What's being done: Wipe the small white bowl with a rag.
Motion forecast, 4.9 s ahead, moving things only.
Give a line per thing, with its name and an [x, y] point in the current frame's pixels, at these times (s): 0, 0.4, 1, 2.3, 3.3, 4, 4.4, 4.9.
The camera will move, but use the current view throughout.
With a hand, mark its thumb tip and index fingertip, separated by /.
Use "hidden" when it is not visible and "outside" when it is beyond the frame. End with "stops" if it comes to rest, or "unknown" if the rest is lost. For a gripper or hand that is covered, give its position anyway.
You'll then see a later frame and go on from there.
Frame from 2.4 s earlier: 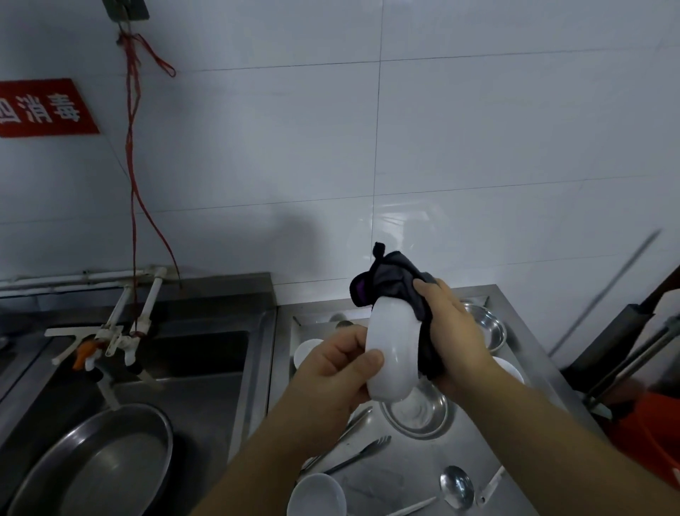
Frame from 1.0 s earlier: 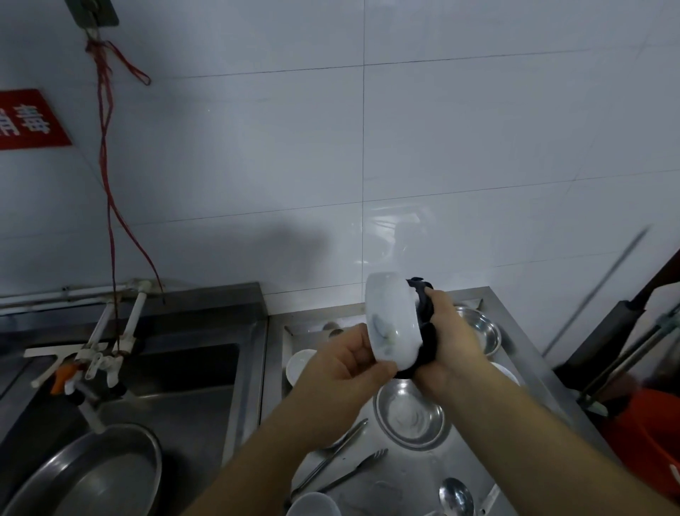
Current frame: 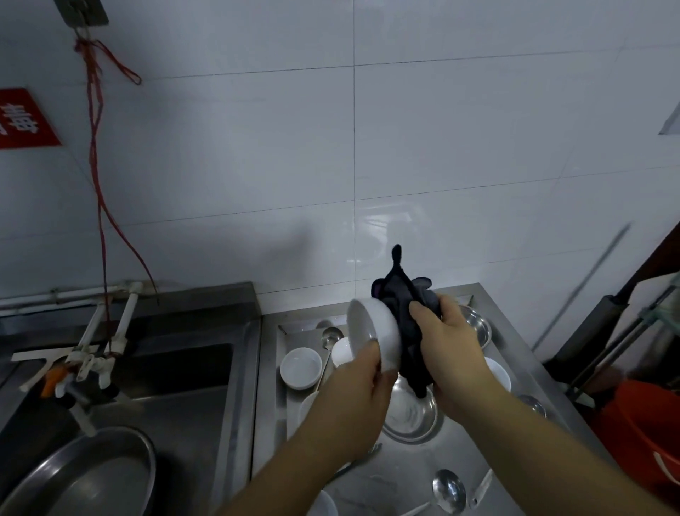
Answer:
dark rag: [406, 309] [444, 348] [511, 382] [521, 357] [525, 345] [415, 420] [360, 481] [367, 500]
small white bowl: [373, 335] [400, 346] [471, 355] [491, 371] stops
small white bowl: [322, 505] [322, 505] [322, 505] [322, 505] [322, 505] [322, 505] outside outside
left hand: [392, 364]/[393, 363] [421, 382]/[417, 384] [433, 355]/[436, 350] [466, 373]/[466, 368] [458, 375]/[455, 376] [356, 471]/[349, 455] outside outside
right hand: [411, 301]/[408, 300] [426, 336]/[440, 330] [506, 348]/[507, 342] [522, 370]/[524, 362] [528, 358]/[526, 343] [425, 435]/[416, 415] [376, 505]/[365, 472] outside/[370, 492]

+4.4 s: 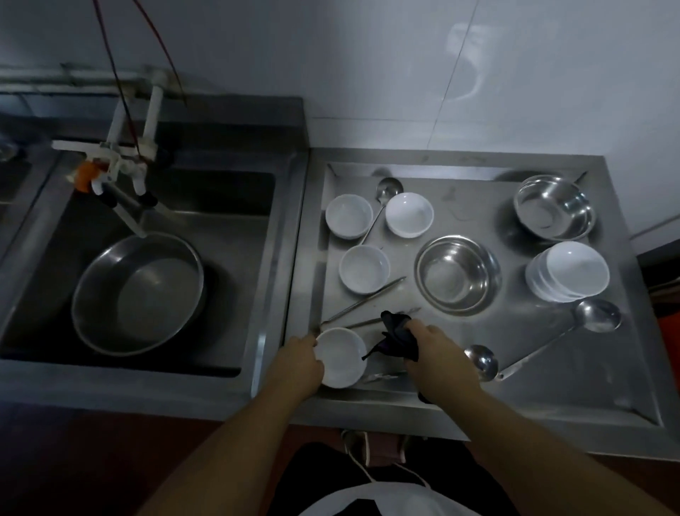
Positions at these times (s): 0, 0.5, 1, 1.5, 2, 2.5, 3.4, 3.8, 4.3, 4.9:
dark rag: [397, 338] [401, 354] [402, 332] [411, 233] [423, 186] [412, 160] [438, 235] [422, 222] [447, 219] [493, 308]
small white bowl: [339, 356] [343, 360] [352, 328] [375, 234] [381, 190] [400, 202] [391, 212] [385, 214] [401, 229] [411, 224]
left hand: [314, 361]/[317, 347] [313, 354]/[316, 349] [331, 335]/[329, 332] [370, 245]/[371, 237] [392, 175]/[405, 169] [409, 149]/[439, 154] [427, 207]/[429, 182] [414, 195]/[409, 171] [458, 231]/[432, 193] [455, 275]/[420, 169]
right hand: [410, 361]/[405, 333] [402, 372]/[405, 349] [398, 321]/[402, 315] [399, 241]/[410, 204] [410, 216]/[401, 159] [421, 202]/[382, 164] [419, 190]/[410, 172] [394, 227]/[394, 222] [418, 213]/[403, 183] [450, 221]/[423, 213]

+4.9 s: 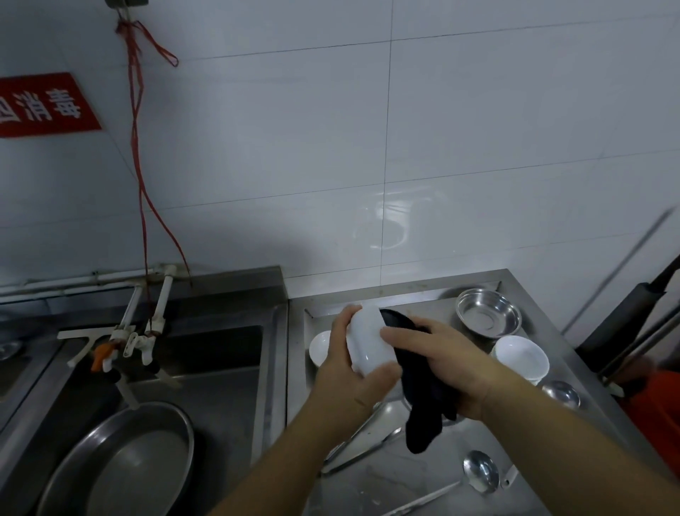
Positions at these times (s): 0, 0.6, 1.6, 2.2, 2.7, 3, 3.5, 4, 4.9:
dark rag: [421, 381] [461, 410] [359, 343] [427, 317] [397, 305] [415, 299] [418, 350] [421, 371] [429, 311]
small white bowl: [371, 343] [397, 371] [375, 364] [395, 346] [392, 364] [391, 348] [390, 341] [403, 331] [397, 332]
left hand: [399, 368]/[366, 308] [354, 331]/[370, 332] [380, 359]/[386, 341] [384, 365]/[383, 338] [382, 364]/[389, 332] [376, 359]/[385, 330] [370, 333]/[379, 305] [402, 378]/[411, 346] [411, 366]/[405, 379]
right hand: [381, 335]/[371, 334] [430, 361]/[389, 354] [369, 364]/[360, 324] [430, 288]/[401, 294] [397, 322]/[383, 288] [410, 289]/[397, 274] [409, 292]/[391, 301] [416, 300]/[388, 318] [430, 300]/[420, 296]

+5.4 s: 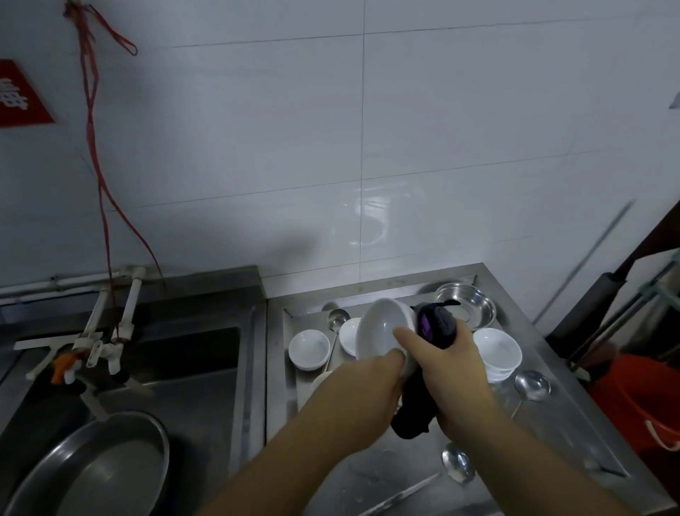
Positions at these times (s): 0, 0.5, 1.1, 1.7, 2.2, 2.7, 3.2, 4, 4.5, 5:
dark rag: [427, 356] [489, 406] [603, 416] [596, 428] [580, 419] [562, 401] [420, 410] [386, 423] [392, 381] [424, 340]
small white bowl: [386, 336] [462, 357] [551, 411] [555, 446] [542, 435] [543, 426] stops
small white bowl: [321, 383] [321, 383] [321, 383] [321, 383] [321, 383] [321, 383] [321, 383] [331, 393] [345, 376] [395, 351]
left hand: [406, 368]/[403, 365] [422, 348]/[421, 344] [524, 402]/[526, 400] [526, 445]/[522, 444] [516, 432]/[510, 430] [484, 423]/[475, 416] [335, 443]/[337, 443] [317, 407]/[318, 411] [334, 395]/[339, 391] [401, 347]/[393, 343]
right hand: [397, 331]/[418, 319] [493, 343]/[490, 342] [574, 405]/[586, 393] [594, 445]/[594, 433] [578, 432]/[577, 418] [569, 422]/[568, 412] [424, 420]/[425, 416] [373, 407]/[384, 399] [383, 370]/[385, 349] [433, 366]/[400, 321]

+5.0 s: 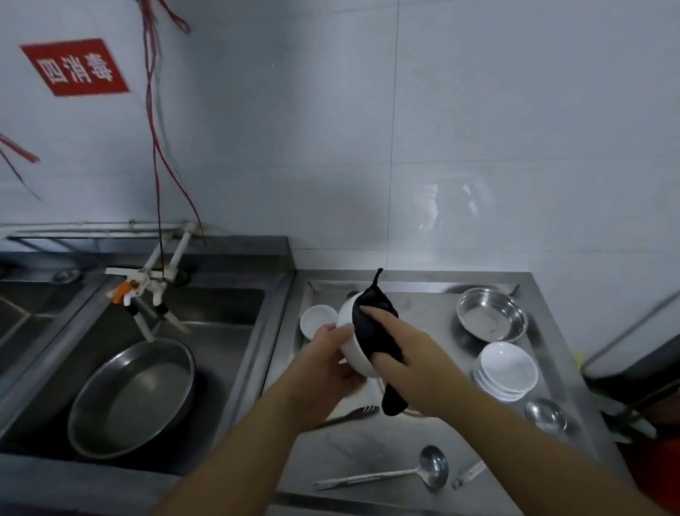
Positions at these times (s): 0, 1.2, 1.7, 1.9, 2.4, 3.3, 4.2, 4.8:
dark rag: [377, 330] [314, 358] [327, 308] [333, 322] [341, 340] [356, 370] [381, 314] [340, 291]
small white bowl: [358, 335] [288, 316] [307, 308] [311, 318] [323, 308] [343, 315] [330, 304] [340, 343]
left hand: [355, 332]/[362, 329] [283, 301]/[313, 289] [303, 293]/[334, 289] [304, 297]/[336, 292] [322, 289]/[351, 292] [351, 332]/[350, 269] [320, 295]/[332, 285] [331, 335]/[352, 311]
right hand: [377, 355]/[360, 307] [285, 312]/[284, 333] [313, 290]/[314, 292] [323, 320]/[328, 322] [332, 293]/[328, 291] [341, 287]/[332, 299] [403, 268]/[375, 278] [327, 294]/[325, 262]

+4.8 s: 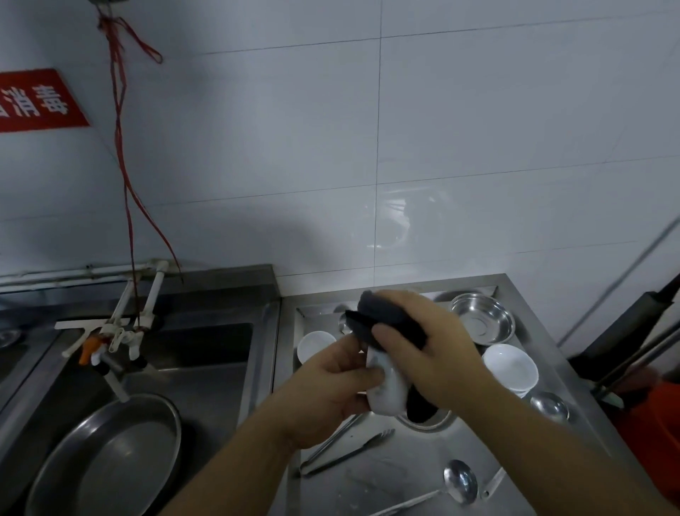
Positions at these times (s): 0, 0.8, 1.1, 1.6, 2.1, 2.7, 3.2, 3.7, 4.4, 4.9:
dark rag: [390, 325] [424, 351] [422, 333] [430, 345] [422, 346] [432, 342] [417, 322] [443, 356] [511, 401] [499, 447]
small white bowl: [387, 378] [388, 346] [383, 335] [393, 339] [389, 321] [394, 322] [385, 310] [417, 327] [463, 357] [469, 372]
left hand: [380, 372]/[392, 342] [377, 355]/[388, 318] [360, 323]/[377, 305] [373, 324]/[385, 308] [389, 328]/[385, 297] [372, 314]/[378, 302] [396, 318]/[414, 311] [425, 341]/[440, 324] [480, 396]/[489, 403] [490, 413]/[481, 412]
right hand: [377, 329]/[367, 295] [426, 289]/[389, 305] [429, 271]/[398, 285] [435, 279]/[405, 294] [430, 284]/[401, 298] [446, 280]/[417, 291] [414, 301]/[413, 284] [442, 302]/[431, 312] [483, 339]/[490, 322] [503, 369]/[500, 360]

